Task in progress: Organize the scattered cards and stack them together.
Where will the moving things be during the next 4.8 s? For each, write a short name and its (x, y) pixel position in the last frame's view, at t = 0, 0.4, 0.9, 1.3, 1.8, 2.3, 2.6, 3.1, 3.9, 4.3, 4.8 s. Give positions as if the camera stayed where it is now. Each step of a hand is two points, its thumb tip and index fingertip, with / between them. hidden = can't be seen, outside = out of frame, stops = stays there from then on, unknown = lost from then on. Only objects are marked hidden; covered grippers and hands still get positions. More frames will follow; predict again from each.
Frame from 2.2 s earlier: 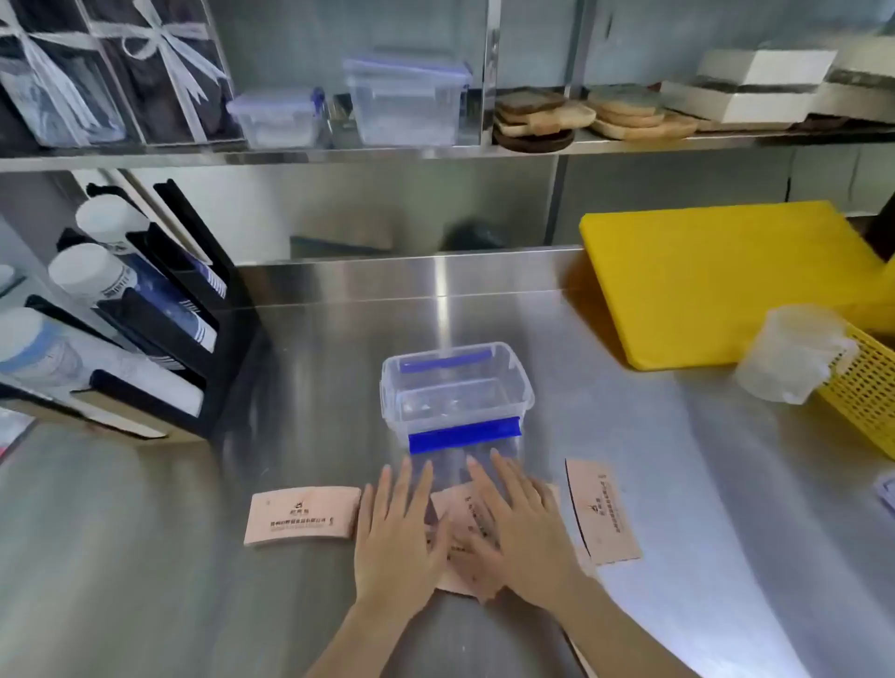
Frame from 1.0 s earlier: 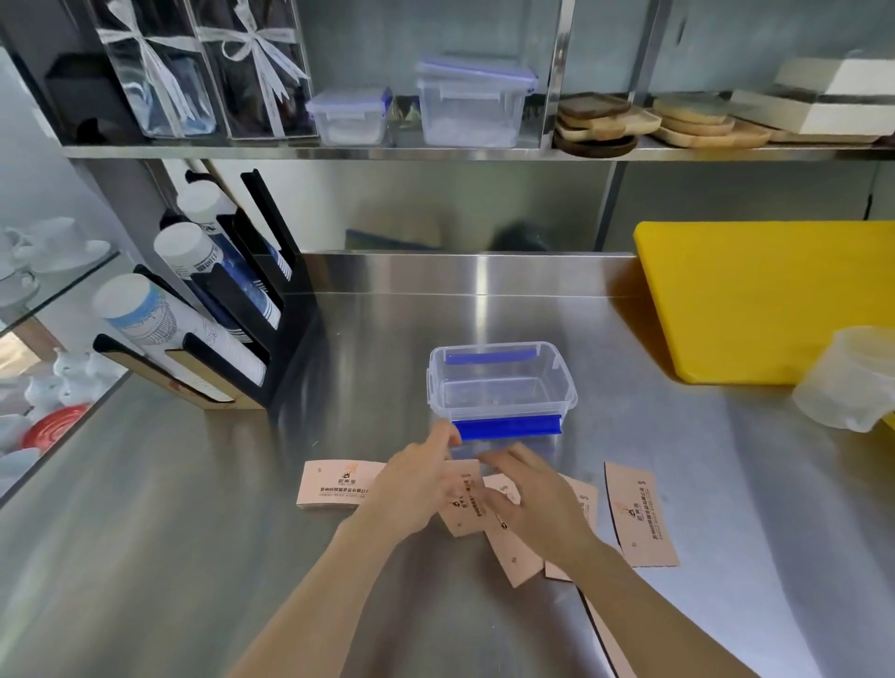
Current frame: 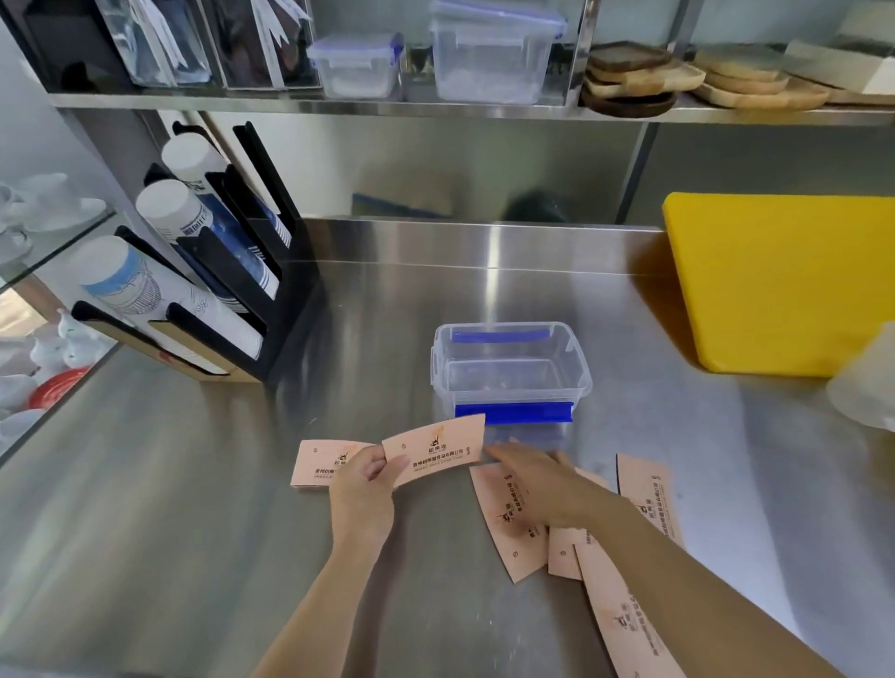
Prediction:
pink printed card, growing into a bunch: (435, 447) (431, 455) (440, 453) (468, 463) (481, 464) (479, 458) (465, 459) (487, 473) (499, 477) (499, 483) (498, 475)
pink printed card: (509, 520) (510, 520) (497, 465) hidden hidden hidden hidden hidden hidden hidden hidden
pink printed card: (573, 528) (573, 528) (573, 528) (573, 528) (573, 528) (575, 522) (528, 468) hidden hidden hidden hidden
pink printed card: (628, 615) (628, 615) (628, 615) (628, 615) (628, 615) (628, 615) (628, 615) (628, 615) (619, 636) (612, 626) (539, 510)
left hand: (405, 457)/(409, 456) (400, 467)/(408, 464) (411, 465)/(419, 467) (433, 479)/(440, 467) (440, 478)/(447, 470) (439, 475)/(447, 466) (438, 476)/(445, 469) (442, 494)/(456, 478) (458, 489)/(465, 481) (459, 498)/(466, 490) (461, 502)/(467, 497)
right hand: (511, 518)/(480, 446) (505, 517)/(491, 454) (511, 449)/(525, 446) (491, 460)/(511, 474) (517, 470)/(522, 426) (570, 530)/(576, 476) (558, 471)/(570, 470) (520, 468)/(520, 442) (602, 623)/(563, 551) (585, 579)/(595, 543) (572, 510)/(597, 537)

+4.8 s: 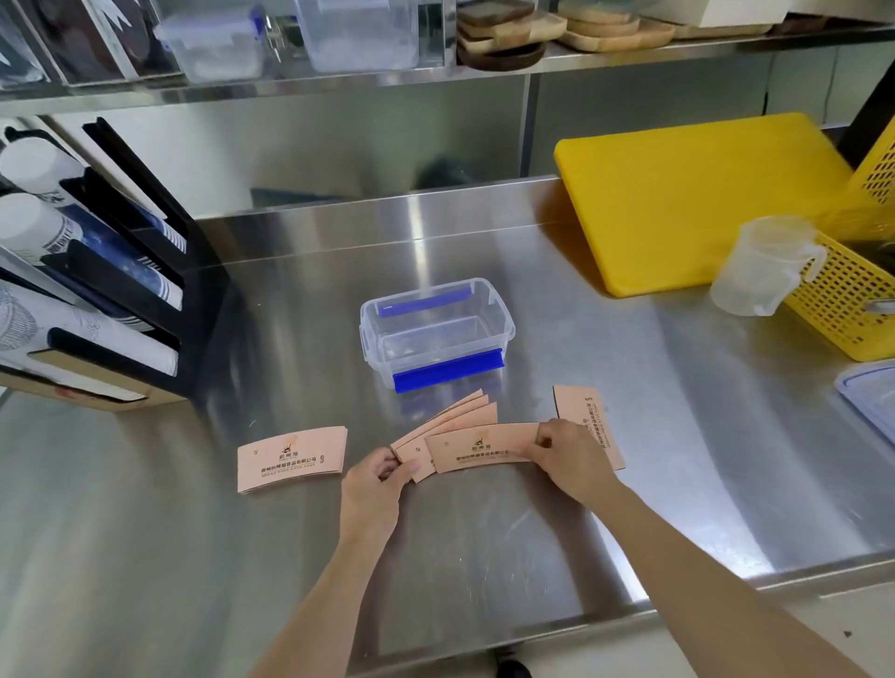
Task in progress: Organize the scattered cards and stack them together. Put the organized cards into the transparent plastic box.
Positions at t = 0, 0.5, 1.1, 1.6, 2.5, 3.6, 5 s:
pink printed card, growing into a bunch: (442, 428) (461, 441) (467, 439) (456, 432) (462, 444) (321, 429) (291, 462)
pink printed card: (589, 426) (589, 426) (593, 449) (523, 426) hidden hidden hidden
left hand: (415, 463)/(418, 455) (426, 466)/(428, 459) (427, 464)/(432, 455) (427, 459)/(434, 450) (432, 467)/(428, 452) (267, 439)/(283, 438) (289, 464)/(271, 457)
right hand: (516, 443)/(541, 460) (501, 432)/(522, 438) (580, 452)/(579, 405) (559, 425)/(580, 409) (500, 438)/(507, 430) (370, 421)/(360, 416) (322, 464)/(333, 431)

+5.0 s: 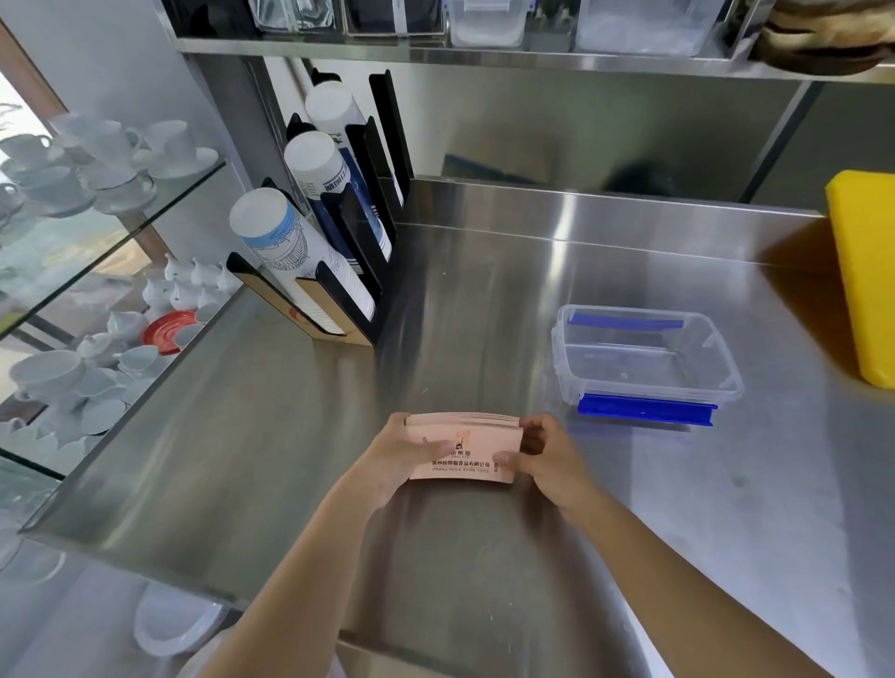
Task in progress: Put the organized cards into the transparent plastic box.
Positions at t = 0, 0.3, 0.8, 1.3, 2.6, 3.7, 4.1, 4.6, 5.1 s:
pink printed card, growing into a bunch: (463, 446) (467, 451) (477, 461) (488, 464) (493, 464) (613, 372) (655, 326) (634, 349) (635, 360)
left hand: (467, 449)/(438, 430) (464, 476)/(439, 429) (427, 425)/(438, 452) (441, 430)/(463, 436) (460, 489)/(451, 455) (562, 378)/(528, 391) (603, 325)/(593, 330) (590, 344)/(601, 345) (603, 365)/(594, 351)
right hand: (492, 459)/(513, 431) (500, 466)/(504, 421) (516, 423)/(504, 445) (531, 431)/(516, 426) (526, 489)/(529, 434) (672, 379)/(702, 377) (700, 344)/(725, 343) (684, 362)/(672, 352) (679, 367)/(669, 362)

